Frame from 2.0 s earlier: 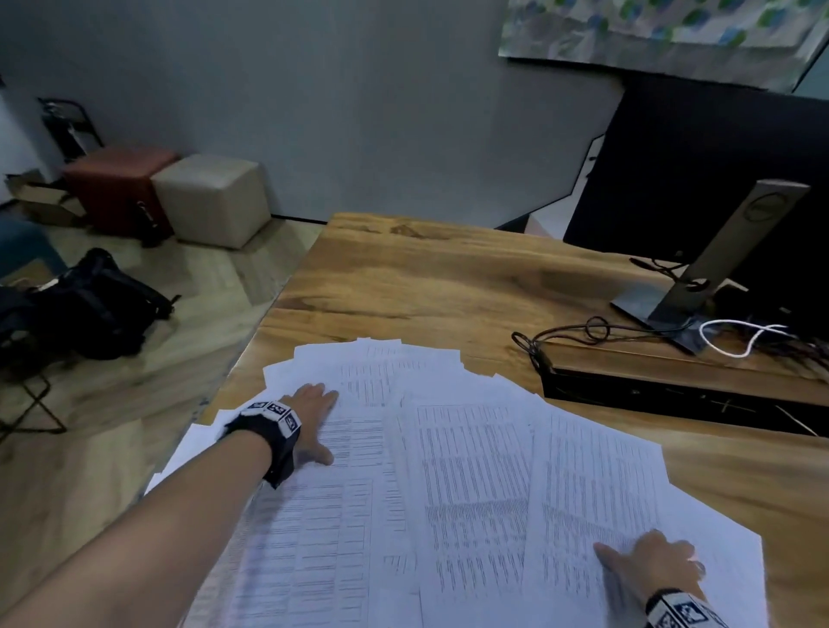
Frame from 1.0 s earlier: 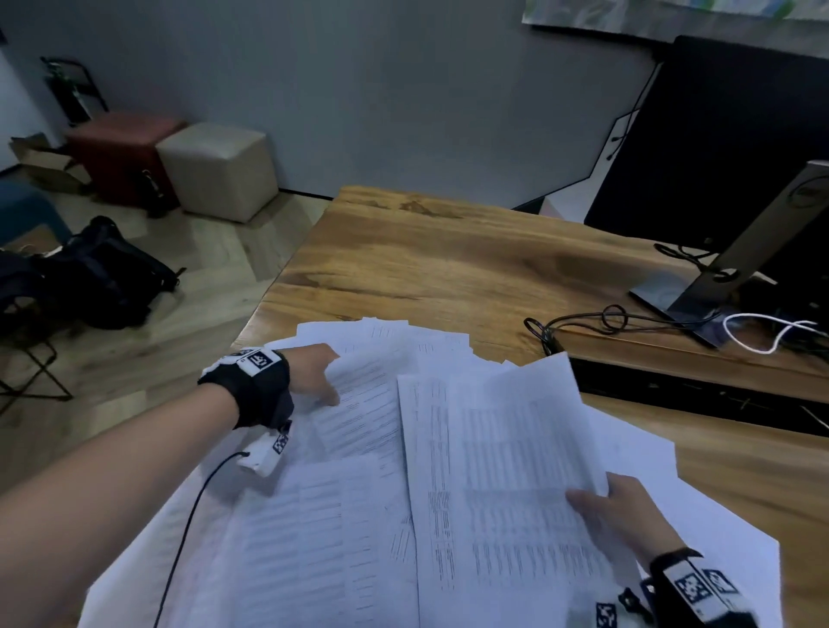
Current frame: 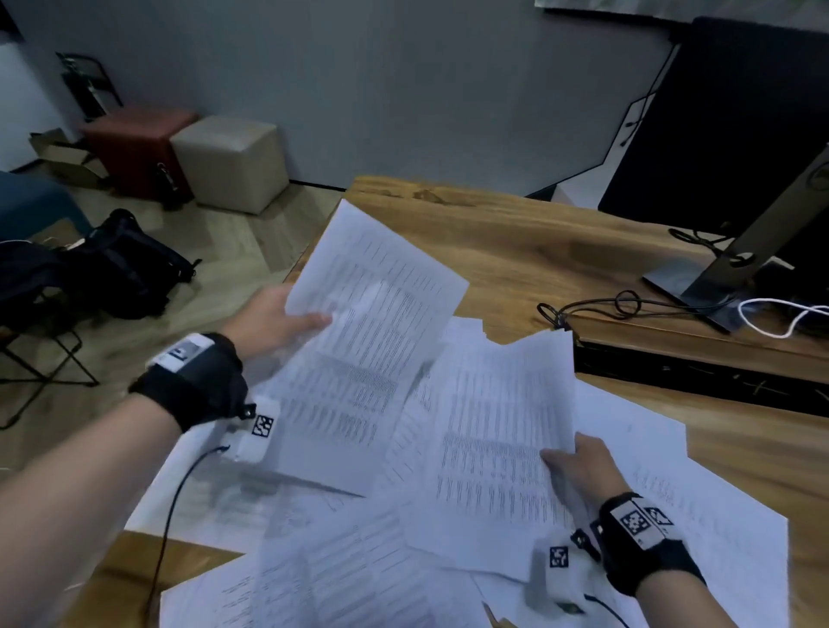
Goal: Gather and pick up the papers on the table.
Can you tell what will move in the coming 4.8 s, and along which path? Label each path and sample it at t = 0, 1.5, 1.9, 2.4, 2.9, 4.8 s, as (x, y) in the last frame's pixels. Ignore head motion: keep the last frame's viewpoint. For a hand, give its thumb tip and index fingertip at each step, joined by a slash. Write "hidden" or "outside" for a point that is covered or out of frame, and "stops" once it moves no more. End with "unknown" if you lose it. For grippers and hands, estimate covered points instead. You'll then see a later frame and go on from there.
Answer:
stack of printed papers: (356, 350) (335, 432) (350, 483) (362, 455) (365, 458) hidden
bunch of printed sheets: (499, 447) (501, 435) (507, 430) (525, 429) (544, 415) hidden
left hand: (331, 315)/(329, 311) (354, 550)/(340, 504) (324, 501)/(323, 470) (363, 406)/(375, 401) (375, 409)/(398, 383) unknown
right hand: (546, 455)/(547, 457) (554, 464)/(559, 465) (553, 451)/(567, 448) (567, 435)/(583, 436) (605, 411)/(600, 405) unknown

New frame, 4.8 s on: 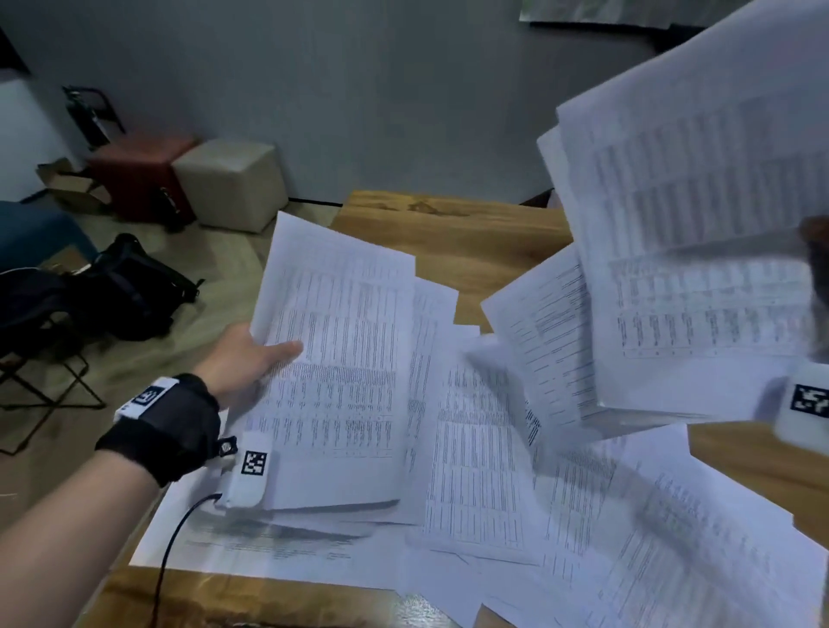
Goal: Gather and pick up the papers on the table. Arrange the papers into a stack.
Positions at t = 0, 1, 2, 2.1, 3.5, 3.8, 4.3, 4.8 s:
stack of printed papers: hidden (346, 431) (403, 436) (398, 450) (375, 468) stops
bunch of printed sheets: hidden (450, 317) (449, 416) (418, 437) hidden hidden hidden hidden
bunch of sheets with printed tables: hidden hidden (585, 455) (585, 455) (585, 455) (572, 441) (650, 532) (672, 561)

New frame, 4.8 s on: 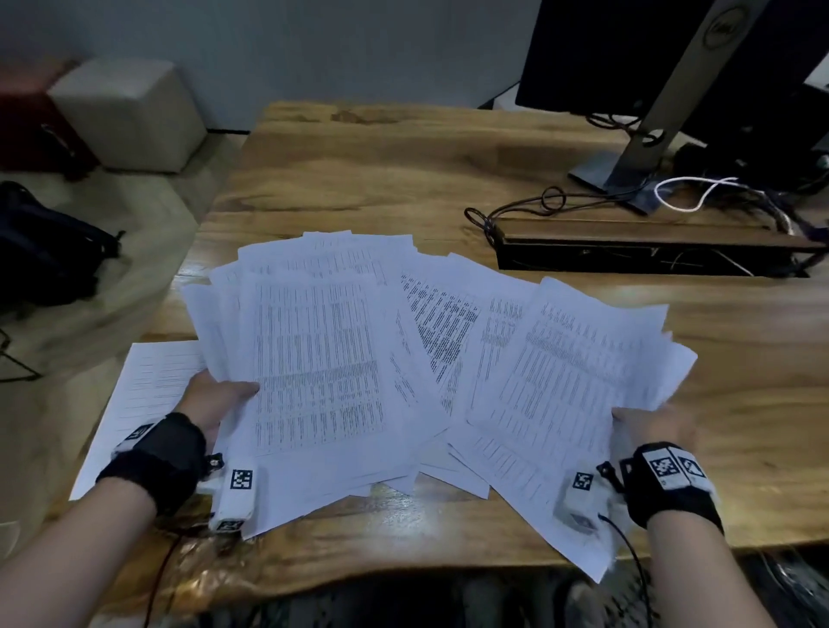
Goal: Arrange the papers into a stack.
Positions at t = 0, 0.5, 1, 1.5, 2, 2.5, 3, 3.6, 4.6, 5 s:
stack of printed papers: (317, 382) (323, 376) (340, 379) (333, 398) (324, 396) (268, 409) (259, 428) (277, 411) (319, 399) (317, 402)
bunch of sheets with printed tables: (563, 395) (557, 288) (337, 360) hidden hidden hidden hidden hidden hidden hidden
sheets with printed tables: hidden hidden (535, 353) (538, 360) (550, 296) (396, 328) (335, 331) (401, 204) (312, 389) (311, 393)
left hand: (259, 387)/(252, 370) (265, 374)/(264, 355) (260, 340)/(282, 346) (286, 385)/(284, 369) (279, 387)/(280, 373) (217, 402)/(218, 387) (223, 409)/(225, 391) (239, 383)/(244, 368) (259, 397)/(258, 376) (259, 399)/(260, 381)
right hand: (610, 417)/(622, 423) (628, 266)/(631, 255) (408, 343)/(413, 326) (542, 378)/(620, 388) (589, 320)/(591, 321) (458, 336)/(446, 345) (384, 342)/(397, 335) (461, 247)/(450, 238) (434, 347)/(444, 351) (477, 356)/(487, 350)

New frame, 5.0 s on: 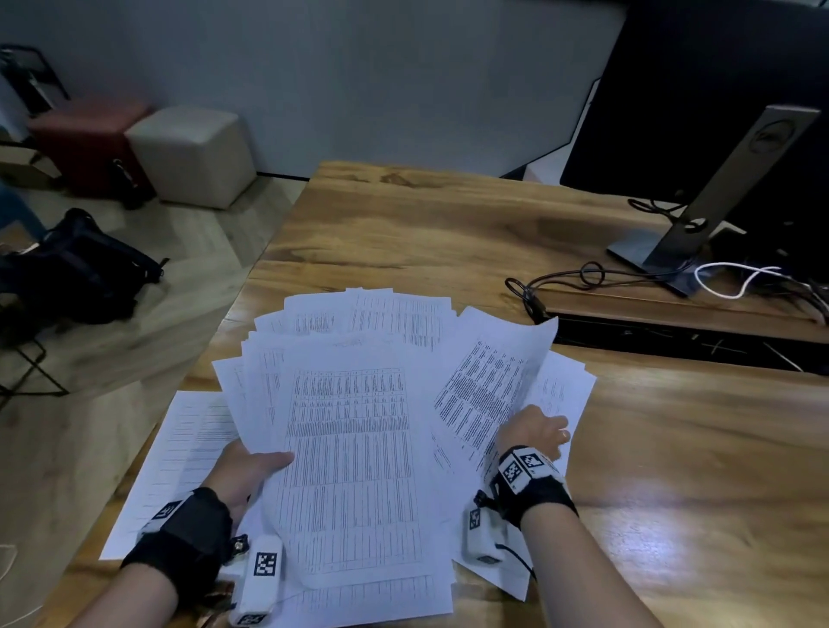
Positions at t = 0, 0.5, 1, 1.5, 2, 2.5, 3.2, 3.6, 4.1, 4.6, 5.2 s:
stack of printed papers: (347, 466) (348, 466) (352, 468) (352, 467) (327, 462) (352, 450) (320, 461) (327, 462) (331, 465) (340, 459) (356, 466)
sheets with printed tables: (347, 460) (349, 461) (350, 462) (349, 463) (323, 463) hidden hidden hidden hidden hidden hidden
sheets with dense dark table: (486, 395) (521, 412) (509, 409) (511, 367) (463, 327) (351, 435) (315, 450) (324, 452) (327, 457) (336, 454) (349, 451)
sheaf of white printed pages: (382, 315) (382, 315) (382, 315) (382, 315) (382, 315) (382, 315) (397, 337) (417, 343) (432, 321) (515, 250) (517, 245)
left hand: (292, 458)/(293, 437) (293, 458)/(294, 437) (293, 460)/(294, 439) (293, 459)/(291, 438) (290, 456)/(294, 434) (309, 449)/(304, 425) (260, 472)/(259, 446) (268, 477)/(265, 453) (270, 478)/(269, 454) (280, 466)/(280, 439) (314, 458)/(312, 435)
right hand: (514, 433)/(524, 427) (547, 442)/(551, 445) (529, 436)/(561, 431) (559, 368)/(559, 365) (523, 325)/(523, 326) (405, 398)/(407, 413) (442, 400)/(439, 403) (430, 399)/(475, 384) (464, 367)/(464, 368) (573, 284)/(594, 306) (561, 278)/(541, 263)

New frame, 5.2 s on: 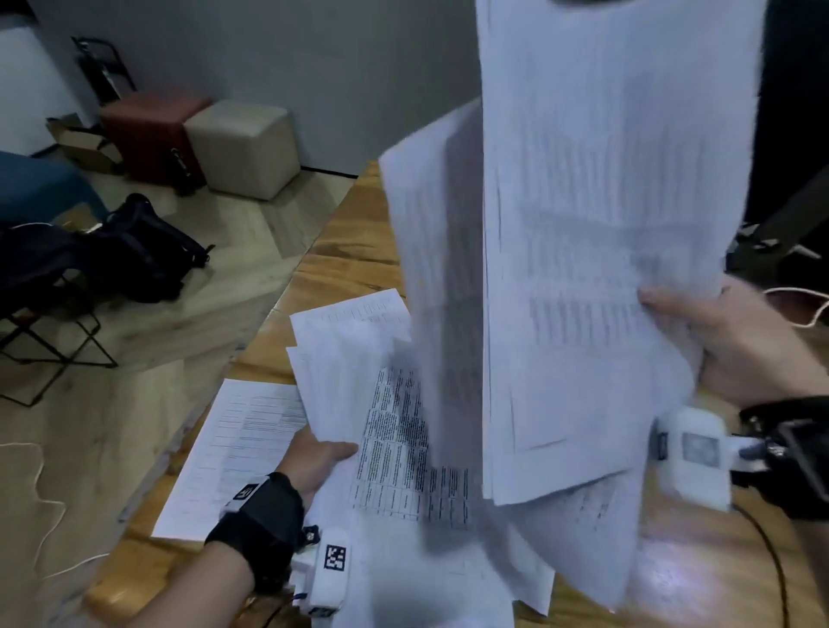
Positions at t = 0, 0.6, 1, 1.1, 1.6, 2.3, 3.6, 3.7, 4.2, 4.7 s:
stack of printed papers: (395, 466) (380, 467) (392, 457) (396, 455) (412, 442) (408, 441) (412, 441) (412, 442) (408, 445) (426, 441)
sheets with dense dark table: (402, 453) (371, 441) hidden hidden hidden hidden hidden hidden hidden hidden
sheaf of white printed pages: (596, 259) (513, 325) (470, 317) (453, 355) (444, 392) (414, 409) (415, 415) (414, 414) (411, 419) hidden
right hand: (639, 296)/(617, 279) (562, 360)/(550, 348) (522, 346)/(511, 331) (504, 377)/(494, 366) (488, 417)/(487, 407) (490, 467)/(510, 455) (549, 452)/(545, 462) (551, 460)/(547, 459) (511, 464)/(517, 456) (410, 506)/(416, 464)

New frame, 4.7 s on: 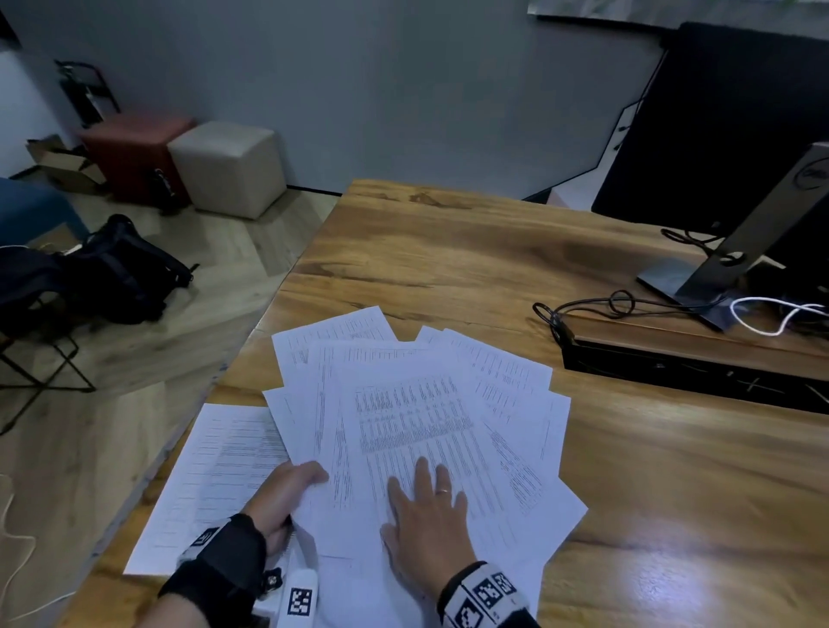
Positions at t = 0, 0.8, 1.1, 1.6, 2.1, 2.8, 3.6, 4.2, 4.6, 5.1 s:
stack of printed papers: (408, 460) (371, 472) (348, 458) (338, 461) (350, 469) (383, 468) (413, 463) (401, 455) (396, 459) (403, 468)
fanned bunch of printed pages: hidden (501, 407) (481, 438) (471, 417) (471, 423) (587, 356) (423, 450) (401, 449) (396, 453) (403, 462)
left hand: (328, 480)/(340, 468) (324, 464)/(320, 436) (305, 455)/(300, 428) (283, 473)/(281, 452) (295, 478)/(292, 461) (328, 471)/(328, 450) (368, 424)/(374, 430) (354, 484)/(356, 464) stops
right hand: (393, 527)/(398, 484) (475, 465)/(520, 446) (533, 460)/(533, 468) (497, 462)/(507, 467) (482, 451)/(496, 462) (652, 357)/(666, 374) (486, 463)/(488, 469) (492, 415)/(498, 438) (515, 426)/(506, 429) (656, 325)/(653, 347)

